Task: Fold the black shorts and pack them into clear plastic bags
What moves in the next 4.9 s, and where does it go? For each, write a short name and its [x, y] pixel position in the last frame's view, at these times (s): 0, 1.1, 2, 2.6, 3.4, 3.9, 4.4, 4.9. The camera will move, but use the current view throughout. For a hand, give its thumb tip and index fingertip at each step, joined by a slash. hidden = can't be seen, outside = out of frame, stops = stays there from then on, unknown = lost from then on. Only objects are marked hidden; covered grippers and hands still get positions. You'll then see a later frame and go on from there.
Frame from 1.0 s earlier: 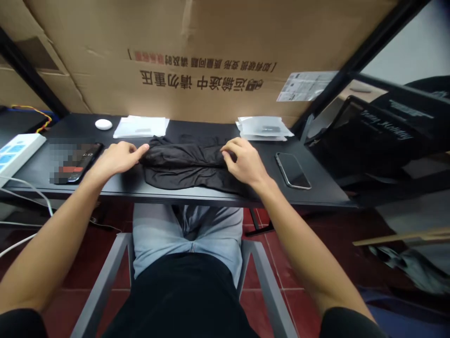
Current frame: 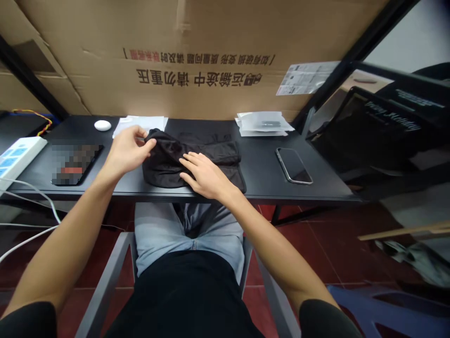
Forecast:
black shorts: [190, 152] [211, 154] [199, 150] [210, 150] [246, 143] [239, 149] [189, 182] [191, 187]
clear plastic bag: [144, 124] [144, 124] [144, 124] [148, 126] [201, 148] [200, 154] [202, 154] [205, 155]
left hand: [160, 140]/[151, 140] [209, 145]/[201, 145] unknown
right hand: [180, 174]/[176, 160] [195, 176]/[189, 170] [208, 170]/[199, 160] [225, 158]/[208, 139] [245, 150]/[254, 135] [241, 152]/[236, 136] [205, 180]/[184, 176] [202, 187]/[182, 178]

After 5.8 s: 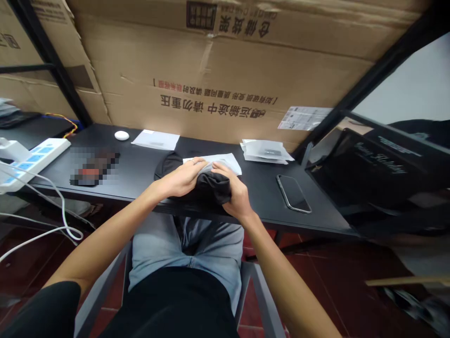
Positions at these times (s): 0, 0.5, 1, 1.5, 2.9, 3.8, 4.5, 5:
clear plastic bag: [217, 164] [215, 165] [218, 166] [217, 169] [209, 174] [208, 172] [206, 169] [250, 130]
left hand: [199, 175]/[215, 168] [198, 180]/[216, 161] [198, 174]/[216, 163] [200, 177]/[218, 168] [193, 178]/[184, 188] [191, 173]/[180, 181] [193, 157]/[189, 169] [202, 173]/[203, 170]
right hand: [219, 186]/[211, 170] [220, 185]/[206, 167] [222, 182]/[210, 173] [220, 188]/[209, 170] [203, 190]/[203, 184] [203, 184]/[198, 185] [225, 185]/[226, 170] [259, 140]/[257, 129]

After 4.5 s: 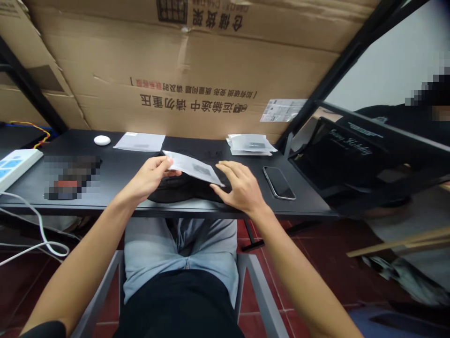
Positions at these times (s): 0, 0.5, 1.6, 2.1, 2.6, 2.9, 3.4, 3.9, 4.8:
black shorts: [184, 189] [184, 189] [193, 177] [191, 175] [195, 180] [189, 185] [193, 179] [191, 180] [189, 179]
clear plastic bag: [193, 168] [232, 125] [256, 138] stops
left hand: [177, 157]/[176, 170] [189, 172]/[191, 169] [181, 154]/[180, 149] [178, 150]/[179, 148] [164, 195]/[170, 176] [153, 216]/[163, 194] [155, 165]/[149, 157] [152, 181]/[140, 183] [168, 169]/[160, 180]
right hand: [214, 182]/[213, 167] [242, 134]/[240, 123] [217, 156]/[212, 149] [221, 151]/[218, 150] [227, 194]/[221, 180] [229, 216]/[220, 198] [234, 169]/[239, 167] [187, 200]/[182, 186] [204, 186]/[196, 178]

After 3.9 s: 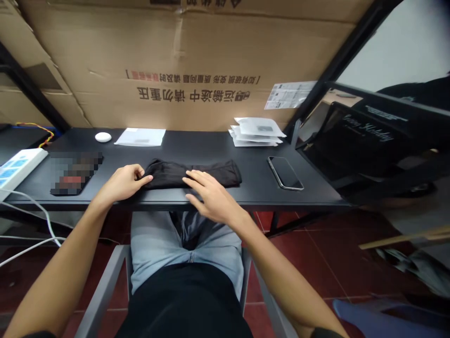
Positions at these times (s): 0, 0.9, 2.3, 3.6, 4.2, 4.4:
black shorts: [191, 174] [188, 173] [199, 176] [229, 159] [186, 191] [192, 187]
clear plastic bag: [141, 137] [141, 137] [141, 137] [179, 160] [196, 166] [193, 165]
left hand: [152, 176]/[141, 179] [168, 164]/[160, 175] [199, 172]/[189, 173] [174, 171]/[179, 165] [179, 185]/[191, 169] [179, 177]/[190, 166]
right hand: [188, 194]/[182, 180] [205, 179]/[196, 171] [198, 192]/[196, 177] [225, 166]/[223, 159] [197, 192]/[180, 182] [208, 188]/[188, 178]

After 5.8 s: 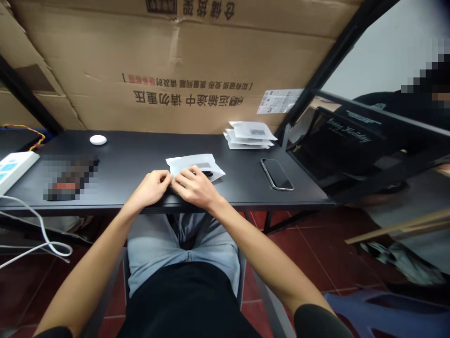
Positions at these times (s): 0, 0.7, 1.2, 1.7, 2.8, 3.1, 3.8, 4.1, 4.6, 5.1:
clear plastic bag: [195, 167] [188, 162] [185, 162] [185, 166] [246, 104] [249, 113] [252, 129] stops
left hand: [173, 175]/[166, 185] [179, 173]/[170, 188] [177, 177]/[168, 188] [173, 177]/[165, 190] [172, 179]/[173, 167] stops
right hand: [175, 182]/[175, 184] [181, 180]/[178, 182] [180, 181]/[179, 184] [201, 172]/[198, 175] [263, 118]/[254, 90] [256, 124]/[252, 108] [213, 177]/[217, 162] stops

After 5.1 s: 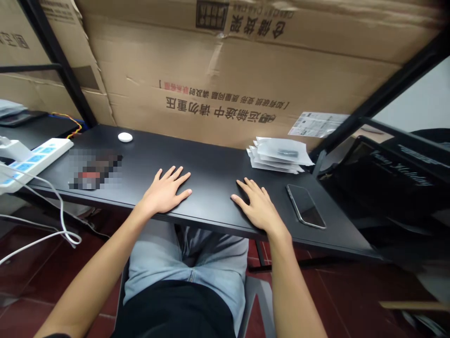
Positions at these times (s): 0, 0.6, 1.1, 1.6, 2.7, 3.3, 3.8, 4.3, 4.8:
clear plastic bag: [283, 150] [283, 150] [283, 150] [283, 150] [275, 147] [219, 184] [207, 180] [223, 181] [221, 182]
left hand: [191, 189]/[190, 173] [190, 189]/[190, 173] [190, 189]/[190, 173] [190, 188]/[190, 173] [192, 179]/[190, 182] [204, 190]/[212, 188] [231, 200]/[233, 201] [196, 186]/[197, 188] [207, 188]/[205, 191]
right hand: [233, 194]/[236, 181] [233, 194]/[236, 181] [233, 194]/[236, 181] [233, 194]/[236, 181] [279, 153]/[283, 145] [228, 197]/[222, 187] [240, 204]/[230, 202] [250, 196]/[251, 204] [245, 200]/[247, 202]

